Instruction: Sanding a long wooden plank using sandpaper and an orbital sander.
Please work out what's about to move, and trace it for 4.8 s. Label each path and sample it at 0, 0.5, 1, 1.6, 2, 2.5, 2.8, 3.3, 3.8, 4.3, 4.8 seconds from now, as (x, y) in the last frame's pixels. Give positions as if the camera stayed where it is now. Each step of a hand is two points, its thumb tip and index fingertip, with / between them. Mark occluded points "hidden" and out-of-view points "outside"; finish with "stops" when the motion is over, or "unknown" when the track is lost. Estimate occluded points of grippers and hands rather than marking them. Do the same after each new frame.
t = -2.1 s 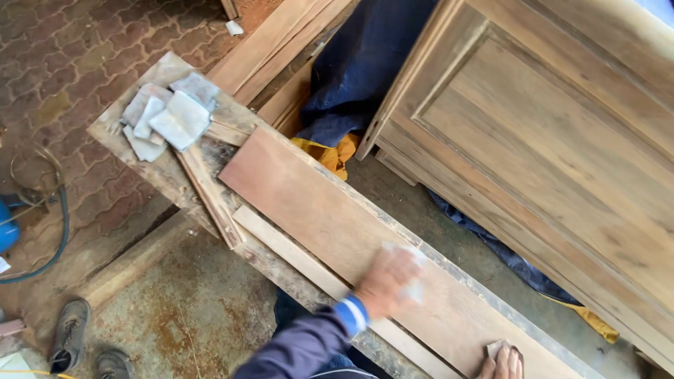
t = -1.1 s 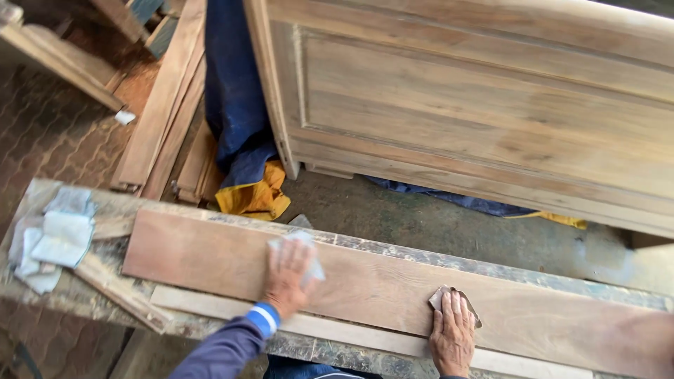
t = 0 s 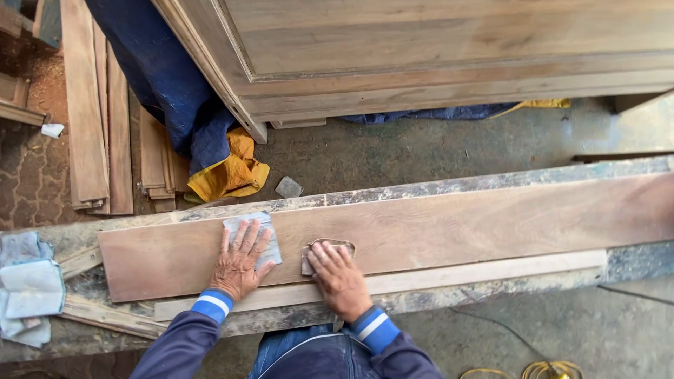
pale blue-gray sanding pad: (252, 240) (236, 242) (237, 241) (236, 238) (320, 243) (454, 210) stops
crumpled brown sandpaper: (327, 257) (324, 275) (349, 278) (375, 265) (442, 247) (593, 230) outside (621, 221) (616, 236) (649, 236) outside
left hand: (271, 264)/(267, 231) (251, 271)/(256, 237) (253, 271)/(256, 235) (252, 265)/(253, 234) (329, 274)/(337, 243) (465, 238)/(471, 205) stops
right hand: (324, 271)/(317, 247) (312, 289)/(316, 266) (335, 287)/(345, 268) (363, 269)/(354, 267) (421, 252)/(433, 234) (576, 229)/(578, 219) (663, 225)/(668, 219) (611, 223)/(622, 215) (603, 238)/(611, 222) (632, 237)/(640, 226) (658, 226)/(671, 220)

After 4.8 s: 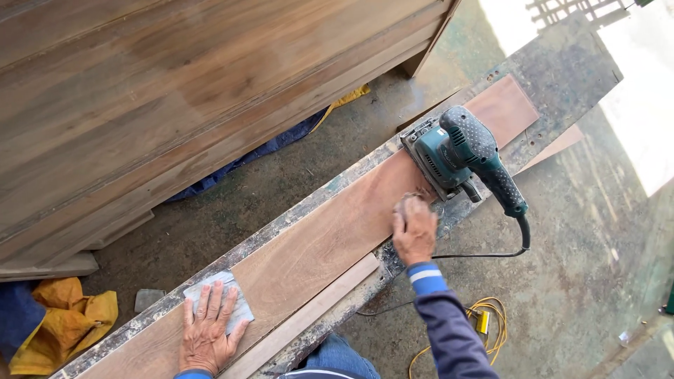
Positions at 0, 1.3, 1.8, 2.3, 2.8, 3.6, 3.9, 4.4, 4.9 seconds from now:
crumpled brown sandpaper: (414, 206) (377, 215) (383, 192) (366, 195) (345, 215) (396, 216) (412, 218) (416, 201) (299, 269)
right hand: (398, 213)/(408, 200) (358, 225)/(361, 224) (361, 203)/(380, 181) (343, 205)/(358, 182) (327, 230)/(339, 200) (379, 226)/(387, 213) (400, 222)/(408, 210) (395, 207)/(408, 192) (292, 292)/(288, 265)

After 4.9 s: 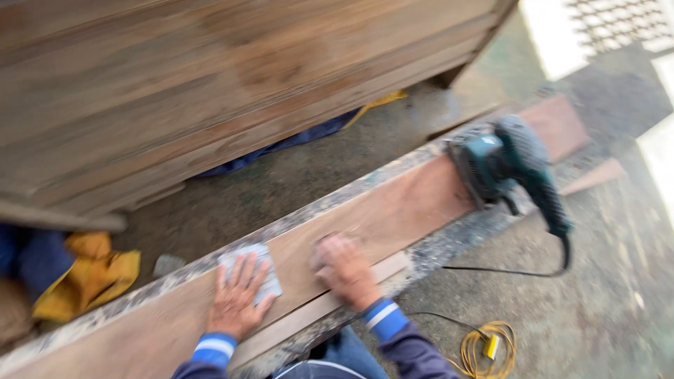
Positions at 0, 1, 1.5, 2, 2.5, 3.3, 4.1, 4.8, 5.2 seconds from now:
pale blue-gray sanding pad: (250, 273) (103, 356) (104, 351) (112, 351) (357, 224) (392, 199) (374, 233) (366, 239) (339, 243)
crumpled brown sandpaper: (332, 252) (279, 262) (329, 254) (274, 281) (409, 206) (431, 198) (433, 193) (398, 210) (427, 203)
left hand: (274, 296)/(265, 261) (143, 365)/(119, 334) (141, 364)/(120, 331) (153, 363)/(128, 332) (374, 248)/(364, 215) (413, 223)/(403, 190) (395, 259)/(384, 226) (388, 262)/(374, 229) (365, 265)/(351, 232)
right hand: (321, 273)/(321, 246) (262, 277)/(267, 253) (309, 257)/(318, 236) (266, 297)/(265, 274) (400, 217)/(403, 198) (420, 209)/(424, 190) (420, 203)/(428, 187) (392, 218)/(392, 199) (419, 214)/(421, 196)

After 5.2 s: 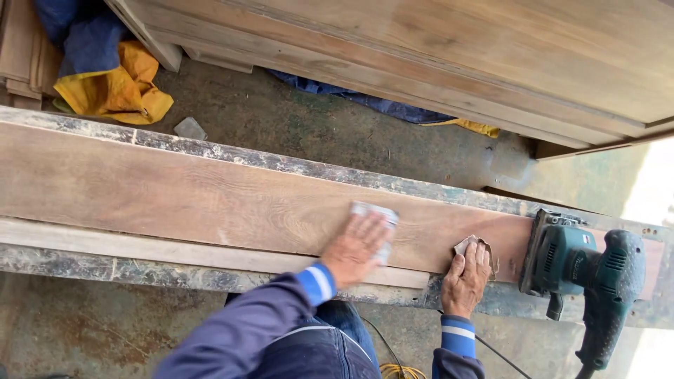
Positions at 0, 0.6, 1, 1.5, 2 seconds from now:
pale blue-gray sanding pad: (372, 231) (174, 188) (238, 201) (22, 155) outside
crumpled brown sandpaper: (474, 252) (462, 243) (313, 211) (312, 210) (306, 204)
left hand: (381, 266)/(391, 229) (216, 193)/(181, 168) (252, 218)/(235, 183) (73, 167)/(19, 139) outside
right hand: (460, 256)/(472, 242) (452, 246)/(463, 236) (300, 223)/(309, 200) (288, 200)/(316, 191) (283, 192)/(314, 189)

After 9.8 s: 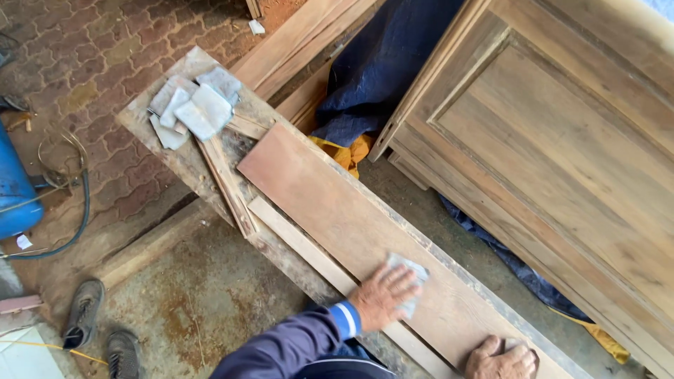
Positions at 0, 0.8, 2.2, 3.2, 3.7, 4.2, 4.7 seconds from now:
pale blue-gray sanding pad: (402, 282) (412, 268) (436, 274) (438, 295) (397, 277) (408, 284) outside
crumpled brown sandpaper: (519, 352) outside outside outside outside outside outside
left hand: (406, 314)/(417, 282) (432, 277)/(427, 269) (447, 303)/(447, 270) (430, 322)/(450, 300) (402, 309)/(413, 281) (401, 315)/(424, 294) outside
right hand: (493, 337)/(520, 344) outside outside outside/(506, 375) outside outside outside

